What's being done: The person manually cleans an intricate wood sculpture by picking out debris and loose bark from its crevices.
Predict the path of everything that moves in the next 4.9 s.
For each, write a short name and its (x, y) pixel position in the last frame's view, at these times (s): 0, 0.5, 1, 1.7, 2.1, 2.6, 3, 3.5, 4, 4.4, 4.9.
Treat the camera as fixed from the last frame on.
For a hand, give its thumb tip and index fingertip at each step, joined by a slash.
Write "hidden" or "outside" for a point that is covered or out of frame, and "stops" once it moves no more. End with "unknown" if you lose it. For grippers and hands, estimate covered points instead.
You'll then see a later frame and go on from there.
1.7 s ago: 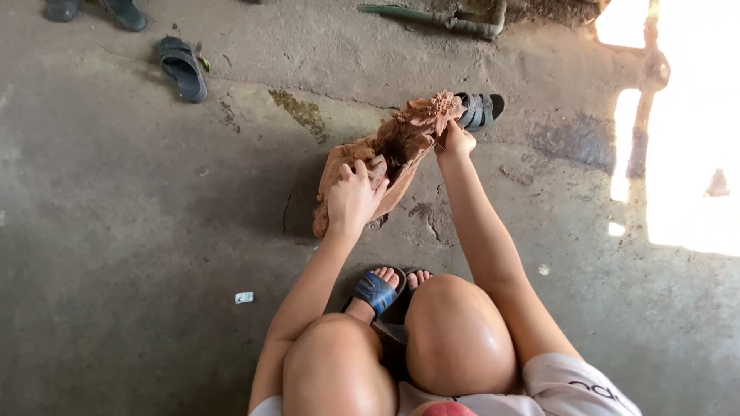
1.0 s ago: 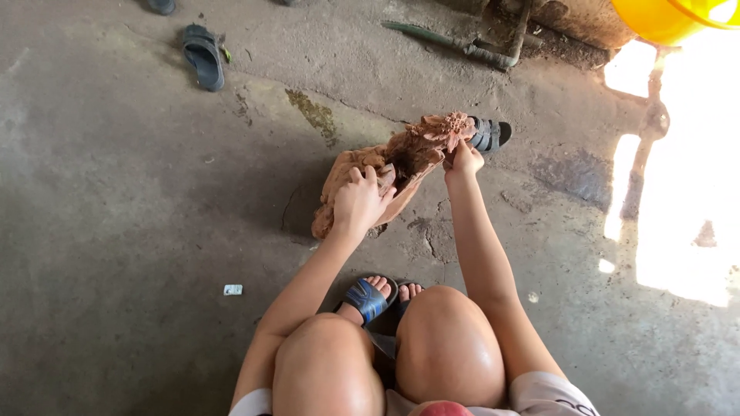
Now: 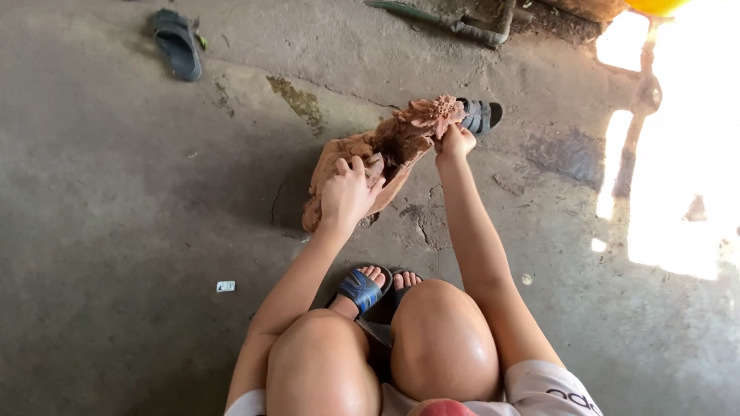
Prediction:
carved wooden sculpture: (380, 155) (382, 157) (382, 161) (385, 157) (386, 163) (397, 177) stops
small piece of brown sandpaper: hidden hidden hidden (460, 126) (462, 149) (442, 205) (453, 215) (455, 213) (444, 195) (432, 201) (444, 201)
left hand: (382, 187)/(352, 164) (382, 187)/(353, 166) (380, 191)/(352, 166) (381, 190)/(353, 164) (363, 194)/(342, 165) (358, 211)/(347, 177) stops
right hand: (451, 124)/(453, 136) (452, 125)/(453, 136) (451, 126)/(453, 134) (470, 99)/(467, 109) (474, 125)/(472, 137) (452, 199)/(455, 199) (462, 202)/(448, 194) (464, 199)/(451, 186) (456, 179)/(453, 188) (450, 185)/(449, 195) (460, 184)/(459, 195)

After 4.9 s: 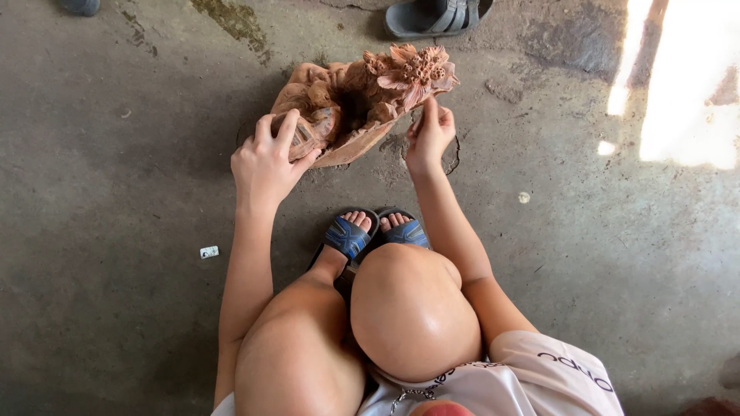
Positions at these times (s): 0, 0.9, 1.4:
carved wooden sculpture: (355, 109) (356, 111) (363, 139)
small piece of brown sandpaper: (419, 121) (468, 56) (477, 156)
left hand: (319, 149)/(295, 113) (316, 146)/(296, 114) (307, 168)/(297, 131)
right hand: (437, 98)/(436, 112) (457, 52)/(460, 57) (471, 148)/(472, 159)

